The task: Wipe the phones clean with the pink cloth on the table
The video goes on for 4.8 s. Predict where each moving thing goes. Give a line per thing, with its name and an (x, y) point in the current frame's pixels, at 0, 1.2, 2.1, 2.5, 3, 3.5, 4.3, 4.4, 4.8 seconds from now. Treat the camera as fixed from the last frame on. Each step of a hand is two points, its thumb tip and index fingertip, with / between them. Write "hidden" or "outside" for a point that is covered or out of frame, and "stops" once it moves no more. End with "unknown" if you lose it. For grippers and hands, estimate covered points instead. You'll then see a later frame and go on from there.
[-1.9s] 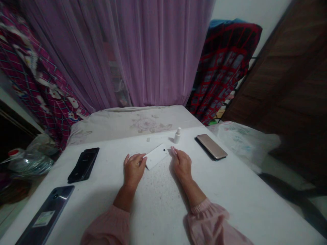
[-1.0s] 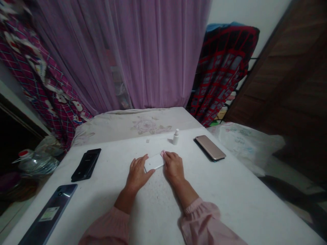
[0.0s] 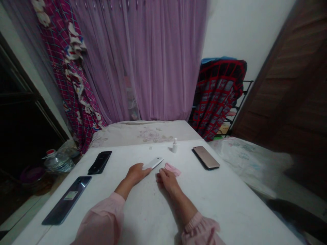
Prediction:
white smartphone: (153, 164) (205, 149) (201, 151) (206, 156) stops
pink cloth: (173, 169) (173, 169) (173, 169) (167, 167) (167, 166) (167, 166) (172, 162) stops
small black smartphone: (100, 163) (100, 163) (100, 163) (100, 163) (99, 163) (98, 163) (152, 167) stops
left hand: (151, 169)/(145, 170) (154, 169)/(157, 168) (154, 169)/(156, 168) (128, 161)/(129, 157) (104, 166)/(95, 163) (101, 166)/(95, 166) (150, 159)/(151, 169) (152, 161)/(149, 170) (150, 175)/(148, 163)
right hand: (160, 169)/(157, 171) (199, 154)/(208, 151) (197, 152)/(202, 149) (168, 171)/(168, 163) (167, 169)/(166, 167) (167, 169)/(166, 167) (174, 163)/(174, 163) (173, 164)/(173, 163) (173, 165)/(171, 164)

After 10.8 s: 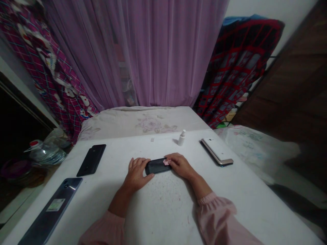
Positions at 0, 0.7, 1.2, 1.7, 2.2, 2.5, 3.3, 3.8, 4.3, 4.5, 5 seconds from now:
pink cloth: (167, 162) (168, 163) (169, 164) (166, 160) (165, 160) (167, 164) (171, 166) (166, 158) (170, 164) (167, 160) (172, 166)
right hand: (168, 161)/(165, 162) (167, 163)/(166, 164) (167, 164)/(166, 165) (165, 160)/(164, 161) (164, 160)/(163, 162) (166, 163)/(165, 165) (168, 168)/(168, 169) (165, 158)/(164, 159) (168, 164)/(168, 167) (166, 159)/(165, 161) (169, 168)/(169, 170)

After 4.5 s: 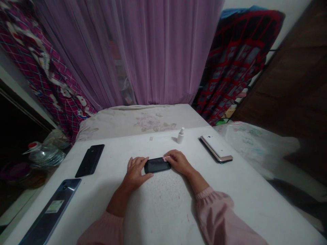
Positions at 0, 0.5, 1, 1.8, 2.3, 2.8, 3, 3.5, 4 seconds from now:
pink cloth: (166, 159) (171, 165) (165, 159) (165, 160) (164, 158) (169, 164) (165, 161) (168, 165) (162, 158)
right hand: (165, 158)/(164, 160) (168, 167)/(168, 168) (165, 159)/(163, 160) (165, 159)/(164, 162) (164, 158)/(162, 160) (166, 165)/(167, 167) (164, 160)/(163, 163) (166, 166)/(166, 168) (162, 157)/(161, 158)

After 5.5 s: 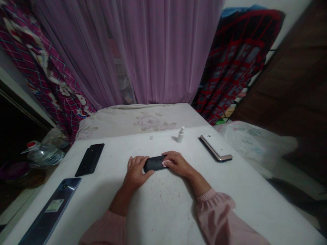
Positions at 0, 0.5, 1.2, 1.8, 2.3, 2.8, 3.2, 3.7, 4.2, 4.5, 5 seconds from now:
pink cloth: (166, 163) (162, 157) (160, 155) (163, 160) (166, 162) (161, 155) (167, 163) (161, 155) (165, 163) (160, 156) (165, 163)
right hand: (164, 161)/(163, 165) (162, 156)/(161, 159) (160, 154)/(160, 155) (162, 159)/(161, 160) (163, 162)/(163, 163) (160, 154)/(160, 156) (164, 165)/(163, 165) (160, 154)/(160, 155) (162, 164)/(162, 164) (159, 155)/(159, 156) (162, 165)/(161, 165)

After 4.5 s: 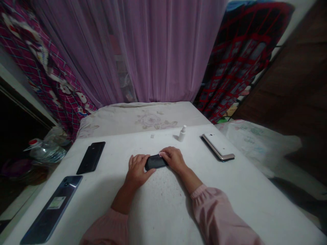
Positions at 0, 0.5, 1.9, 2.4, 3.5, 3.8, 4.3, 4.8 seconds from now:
pink cloth: (161, 154) (166, 162) (167, 158) (167, 155) (165, 154) (167, 158) (166, 157) (166, 160)
right hand: (161, 153)/(160, 154) (163, 164)/(163, 163) (165, 159)/(164, 160) (165, 155)/(164, 157) (164, 154)/(163, 155) (165, 158)/(165, 160) (164, 157)/(163, 158) (164, 161)/(164, 162)

